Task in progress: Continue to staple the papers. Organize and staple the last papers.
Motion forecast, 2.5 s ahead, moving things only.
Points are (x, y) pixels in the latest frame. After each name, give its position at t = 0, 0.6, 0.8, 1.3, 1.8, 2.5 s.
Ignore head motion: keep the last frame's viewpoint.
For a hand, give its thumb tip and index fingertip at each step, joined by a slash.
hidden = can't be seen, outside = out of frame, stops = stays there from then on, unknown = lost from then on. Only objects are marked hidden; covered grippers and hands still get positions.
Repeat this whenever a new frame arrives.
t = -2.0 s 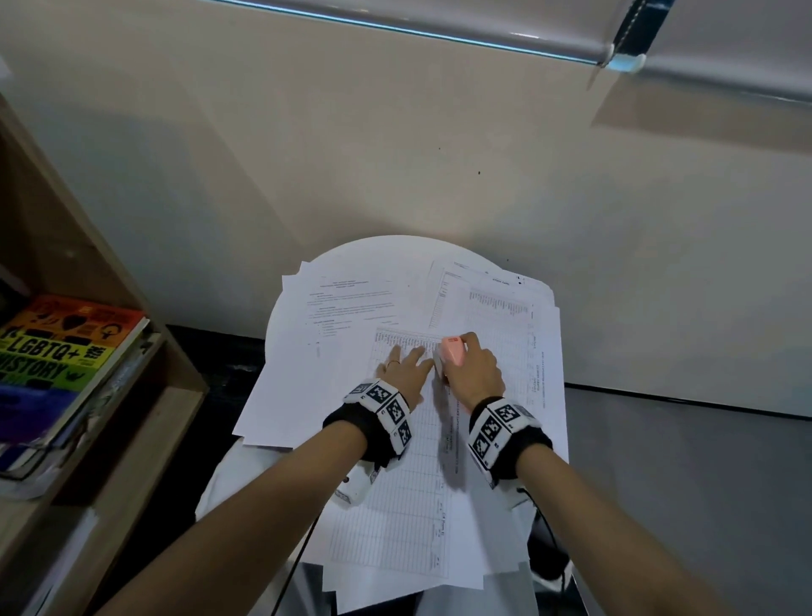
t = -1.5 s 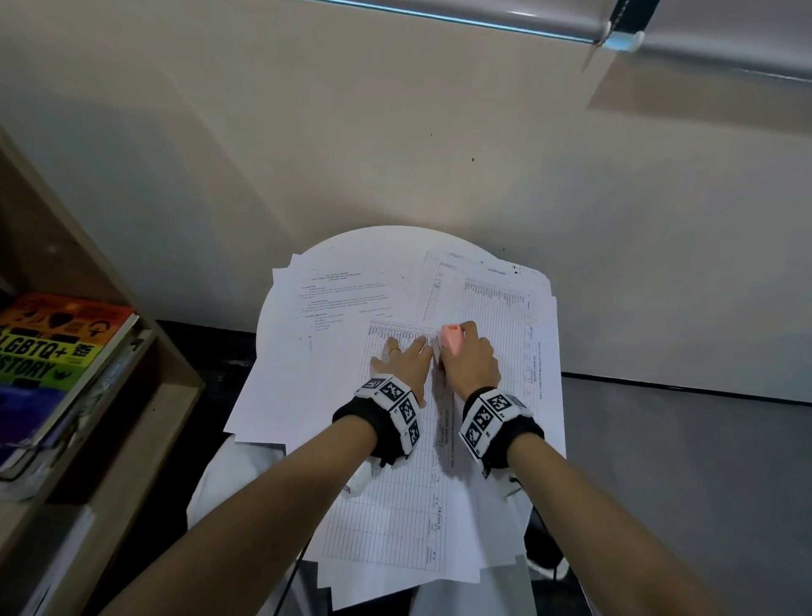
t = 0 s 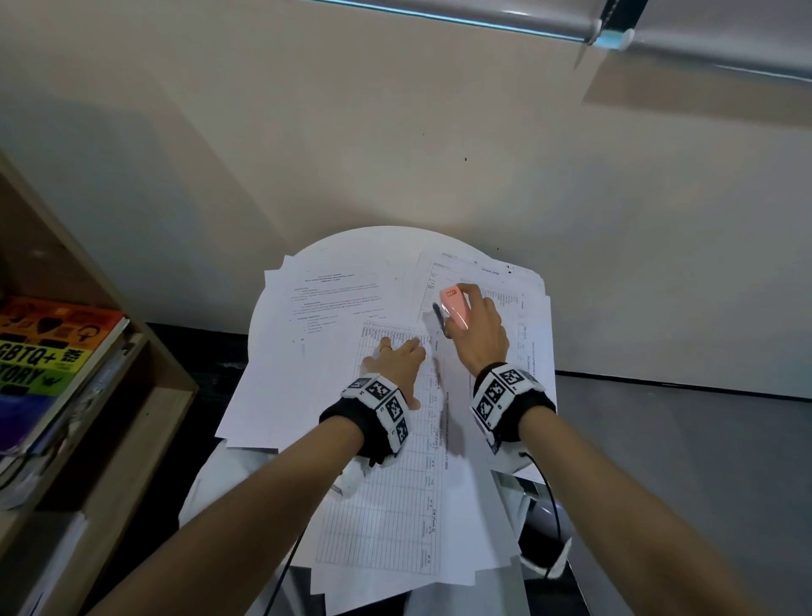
pink stapler: (454, 307) (487, 386) (503, 415) (502, 420) stops
set of papers printed with grid tables: (391, 464) (402, 452) stops
left hand: (417, 404)/(418, 355) (469, 386)/(460, 380) (430, 374)/(436, 374) (435, 344)/(429, 336) (444, 321)/(441, 318) (393, 292)/(402, 293)
right hand: (448, 317)/(458, 292) (468, 393)/(481, 361) (484, 423)/(498, 387) (490, 423)/(501, 395) (483, 426)/(497, 396) (481, 426)/(493, 395)

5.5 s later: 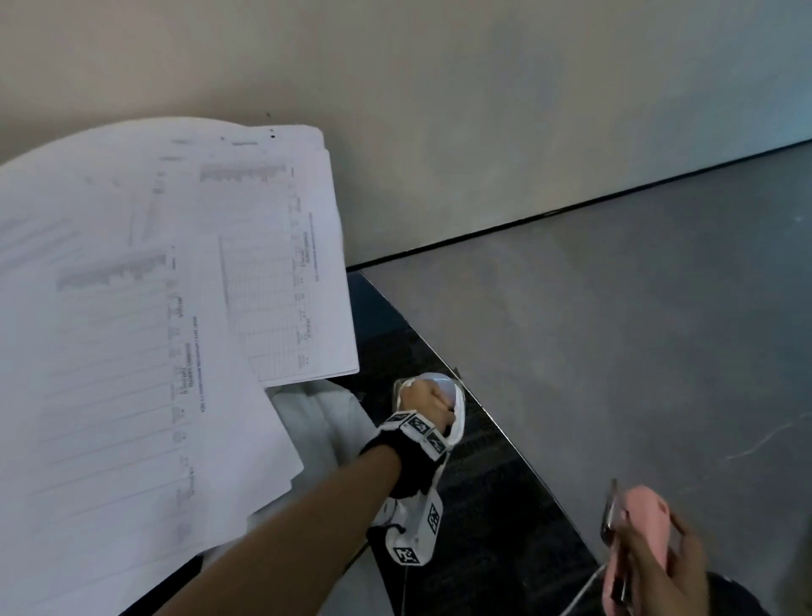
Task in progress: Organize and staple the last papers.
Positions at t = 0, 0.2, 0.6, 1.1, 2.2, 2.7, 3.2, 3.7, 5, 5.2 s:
pink stapler: (638, 544) (588, 451) (216, 313) (213, 294) (221, 302) (173, 279) outside outside outside outside
set of papers printed with grid tables: (127, 406) (127, 406) (122, 419) (144, 402) (170, 408) (69, 382) outside outside outside outside
left hand: (453, 417)/(452, 408) (483, 382)/(482, 369) (100, 394)/(9, 382) (61, 393)/(0, 368) (49, 395)/(12, 369) outside unknown
right hand: (603, 498)/(650, 496) (542, 430)/(568, 425) (180, 352)/(199, 337) (164, 326)/(217, 302) (188, 339)/(217, 318) (148, 318)/(157, 302) outside outside outside outside

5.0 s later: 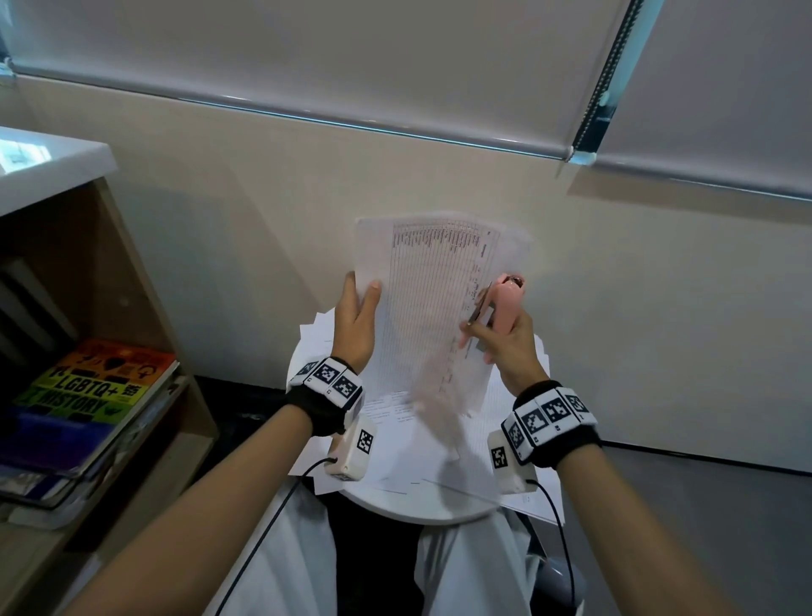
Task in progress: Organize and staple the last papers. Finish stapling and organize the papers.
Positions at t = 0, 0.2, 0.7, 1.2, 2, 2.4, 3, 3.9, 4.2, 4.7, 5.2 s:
pink stapler: (504, 309) (514, 297) (504, 311) (530, 186) (404, 171) (405, 164) (514, 177) (545, 378) (525, 382) (492, 427) (483, 427)
set of papers printed with grid tables: (431, 318) (436, 299) (429, 314) (423, 307) (394, 344) (400, 346) (397, 328) (510, 399) (490, 402) (474, 386) (474, 386)
set of text papers with blue table: (391, 434) (391, 434) (391, 434) (391, 434) (391, 434) (391, 434) (391, 434) (371, 386) (364, 388) (371, 384) (337, 387)
left hand: (374, 280)/(377, 266) (367, 272)/(368, 256) (380, 281)/(371, 277) (379, 269)/(362, 257) (372, 274)/(377, 257) (377, 269)/(382, 252) (368, 264)/(369, 247) (359, 395)/(311, 392) (355, 405)/(299, 394) (334, 393)/(315, 391) (281, 375)/(276, 380)
right hand: (459, 321)/(474, 304) (466, 307)/(485, 291) (465, 320)/(470, 308) (491, 182)/(507, 174) (388, 149)/(399, 156) (388, 142)/(401, 154) (506, 126)/(505, 148) (533, 355)/(534, 369) (511, 360)/(524, 373) (473, 408)/(477, 412) (460, 411)/(478, 405)

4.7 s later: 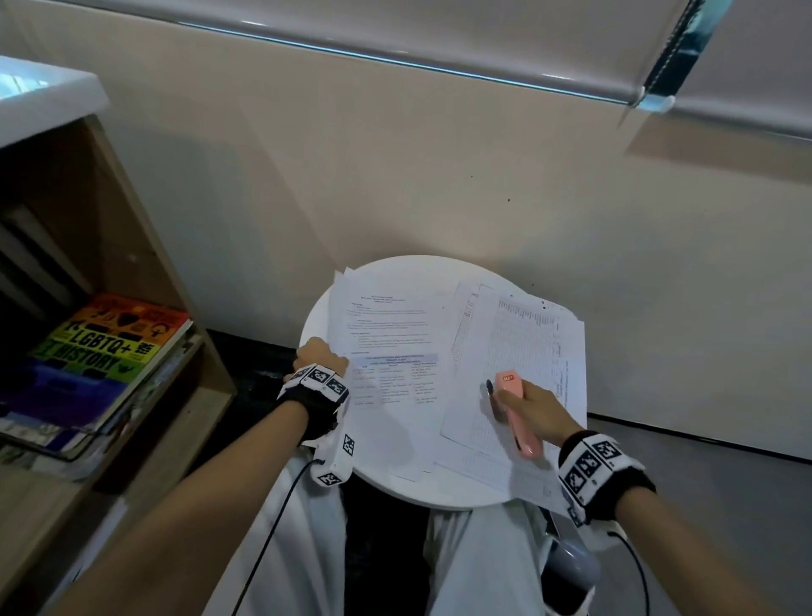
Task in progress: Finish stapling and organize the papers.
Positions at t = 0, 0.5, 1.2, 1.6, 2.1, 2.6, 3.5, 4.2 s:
pink stapler: (516, 411) (507, 411) (513, 405) (531, 357) (387, 358) (378, 343) (378, 332) (463, 357)
set of text papers with blue table: (387, 362) (349, 364) (405, 423) (423, 460) (407, 469) (409, 472) (411, 470) (431, 462)
left hand: (348, 364)/(329, 360) (293, 343)/(287, 349) (337, 390)/(345, 376) (364, 431)/(357, 400) (381, 411)/(366, 358) (380, 413)/(370, 363) (380, 413)/(370, 362) (434, 401)/(422, 356)
right hand: (498, 391)/(501, 394) (483, 393)/(502, 385) (501, 378)/(498, 385) (518, 331)/(524, 334) (383, 359)/(402, 362) (381, 356)/(393, 348) (381, 346)/(391, 335) (461, 364)/(475, 363)

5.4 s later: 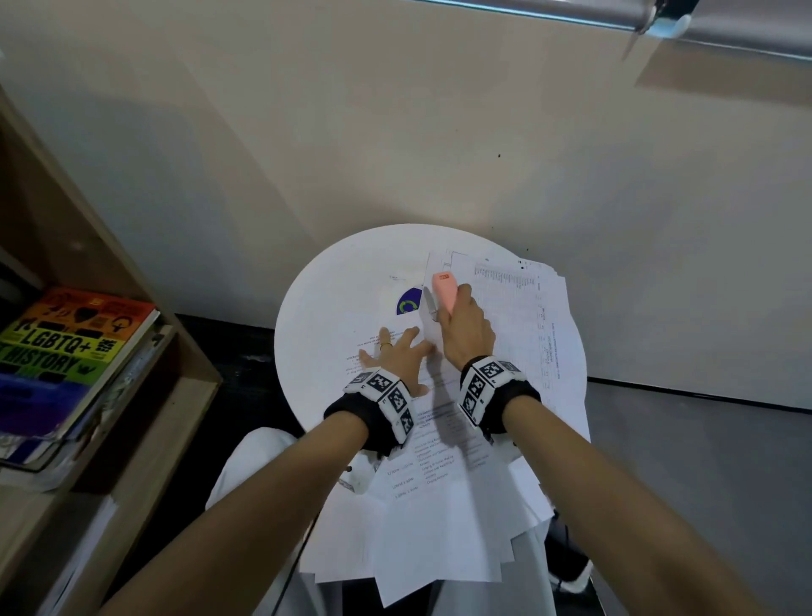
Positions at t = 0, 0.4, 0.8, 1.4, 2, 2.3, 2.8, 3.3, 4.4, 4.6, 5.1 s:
pink stapler: (444, 295) (515, 339) (636, 424) outside outside (774, 582) (482, 382) (499, 376) (493, 413) stops
set of text papers with blue table: (425, 451) (415, 440) (415, 440) (415, 440) (415, 440) (415, 440) (417, 439) (419, 429) (417, 443) (415, 441) (413, 435)
left hand: (425, 387)/(431, 348) (491, 351)/(488, 350) (599, 407)/(592, 401) (591, 554)/(605, 575) (605, 549)/(615, 563) (682, 500)/(672, 515) (383, 415)/(322, 383) (375, 412)/(334, 351) (358, 391)/(356, 337) (364, 389)/(343, 334) (367, 371)/(361, 379)
right hand: (443, 304)/(456, 301) (509, 346)/(521, 343) (623, 432)/(635, 425) outside outside (739, 574)/(778, 563) (462, 420)/(485, 407) (469, 414)/(495, 396) (473, 441)/(494, 425) stops

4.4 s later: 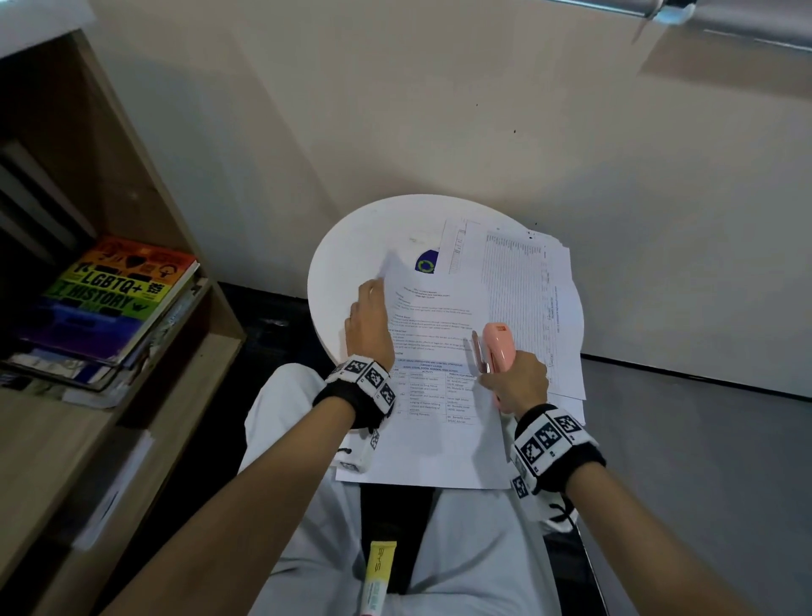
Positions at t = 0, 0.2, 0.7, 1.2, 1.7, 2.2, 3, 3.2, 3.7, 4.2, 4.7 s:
pink stapler: (499, 356) (499, 354) (497, 354) (522, 228) (500, 200) (511, 185) outside outside (412, 5) outside (564, 188)
set of text papers with blue table: (431, 378) (429, 377) (428, 371) (434, 268) (415, 213) (422, 211) (412, 238) (416, 242) (414, 243) (417, 274) (402, 182)
left hand: (382, 329)/(382, 283) (387, 328)/(370, 281) (391, 312)/(385, 319) (386, 228)/(358, 188) (363, 166)/(338, 143) (352, 143)/(360, 140) (382, 136)/(376, 147) (373, 131)/(371, 145) (368, 129)/(368, 151) (387, 129)/(386, 151) (345, 76)/(341, 65)
right hand: (480, 378)/(499, 367) (481, 377)/(499, 367) (480, 376)/(496, 369) (475, 253)/(484, 234) (446, 229)/(488, 186) (457, 210)/(482, 184) outside outside outside outside (569, 115)/(541, 140)

